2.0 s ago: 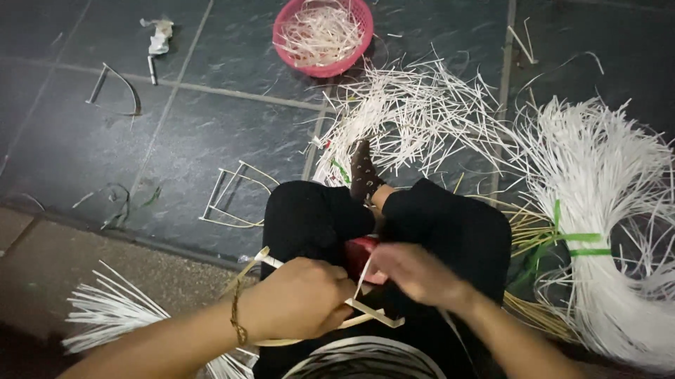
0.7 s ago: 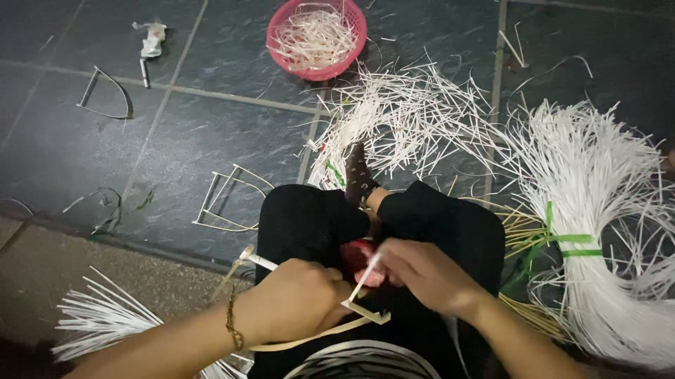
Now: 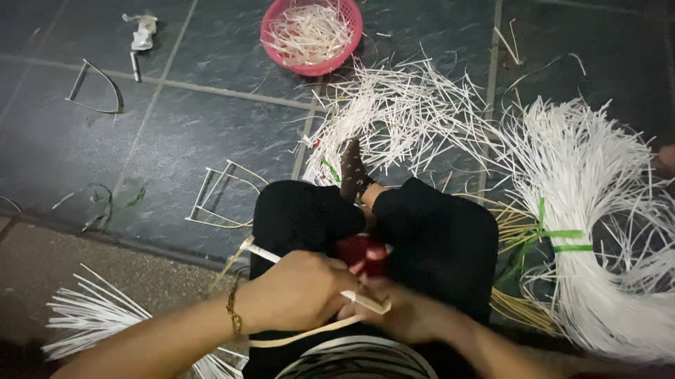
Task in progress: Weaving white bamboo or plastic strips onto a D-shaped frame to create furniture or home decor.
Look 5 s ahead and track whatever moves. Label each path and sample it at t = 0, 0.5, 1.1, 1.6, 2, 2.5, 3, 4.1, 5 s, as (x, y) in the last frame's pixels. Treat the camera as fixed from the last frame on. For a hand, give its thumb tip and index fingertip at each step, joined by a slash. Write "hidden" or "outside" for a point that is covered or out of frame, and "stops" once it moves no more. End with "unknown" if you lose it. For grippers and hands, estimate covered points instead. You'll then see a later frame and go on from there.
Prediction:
D-shaped bamboo frame with white-wrapped crossbar: (290, 296) (286, 297) (285, 298) (284, 296) (282, 296) (285, 294) (274, 299) (273, 280) (291, 283)
white wrapping strip: (356, 298) (355, 305) (353, 315) (358, 300) (359, 301) (364, 304) (365, 301) (289, 215) (289, 292)
left hand: (345, 301)/(342, 295) (347, 322)/(350, 309) (346, 296)/(335, 291) (349, 305)/(345, 297) (351, 305)/(360, 300) (356, 324)/(363, 308) (348, 303)/(345, 293) (331, 224)/(327, 223) (340, 257)/(356, 246)
right hand: (353, 315)/(348, 320) (368, 294)/(360, 290) (355, 352)/(355, 368) (362, 315)/(354, 311) (359, 320)/(353, 325) (370, 318)/(371, 313) (383, 326)/(385, 325) (356, 318)/(356, 296) (348, 276)/(342, 253)

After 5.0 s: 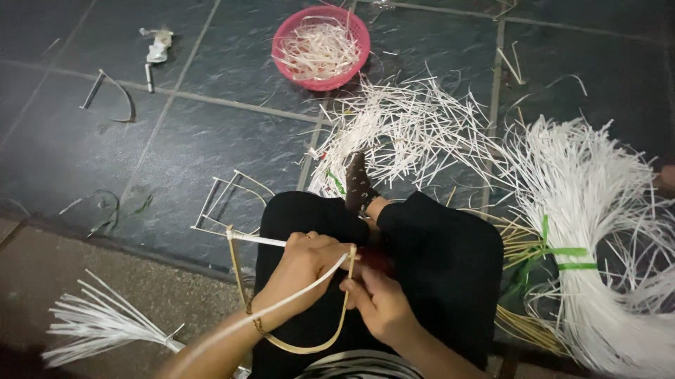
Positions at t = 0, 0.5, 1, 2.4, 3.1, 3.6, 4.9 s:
D-shaped bamboo frame with white-wrapped crossbar: (292, 290) (292, 289) (309, 278) (287, 311) (286, 310) (287, 307) (294, 311)
white wrapping strip: (290, 298) (293, 313) (305, 316) (350, 211) (347, 231) (343, 313) (357, 240)
left hand: (341, 264)/(357, 254) (345, 266)/(358, 255) (341, 282)/(343, 272) (352, 280)/(343, 276) (341, 280)/(346, 275) (343, 275)/(340, 267) (364, 298)/(363, 279)
right hand: (348, 285)/(343, 262) (348, 284)/(342, 275) (373, 259)/(364, 247) (352, 243)/(357, 248) (351, 276)/(347, 272) (362, 294)/(355, 279) (352, 275)/(352, 280)

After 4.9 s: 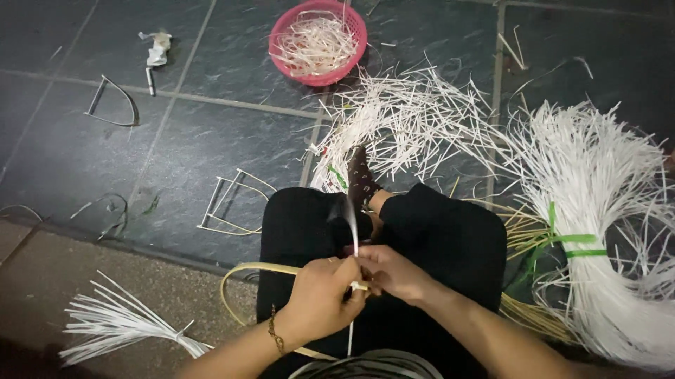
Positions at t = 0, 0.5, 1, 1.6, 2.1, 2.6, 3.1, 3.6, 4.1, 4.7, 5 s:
D-shaped bamboo frame with white-wrapped crossbar: (292, 311) (291, 312) (284, 315) (300, 311) (303, 311) (303, 310) (303, 308) (307, 309) (315, 304) (306, 310) (316, 299)
white wrapping strip: (354, 237) (351, 235) (372, 252) (360, 233) (364, 255) (361, 267) (353, 261) (360, 262) (358, 253) (345, 286) (323, 274)
left hand: (362, 295)/(360, 276) (359, 295)/(350, 282) (349, 278)/(349, 268) (355, 271)/(347, 267) (358, 276)/(352, 265) (351, 264)/(353, 263) (358, 257)/(353, 254) (359, 271)/(353, 264) (353, 254)/(358, 247) (352, 259)/(360, 255) (324, 237)/(336, 227)
right hand: (351, 272)/(352, 277) (352, 262)/(352, 273) (366, 295)/(362, 290) (368, 233)/(345, 238) (375, 234)/(359, 235) (371, 260)/(371, 257) (372, 253)/(371, 238) (359, 239)/(362, 238) (342, 285)/(360, 268) (317, 337)/(344, 341) (486, 321)/(478, 313)

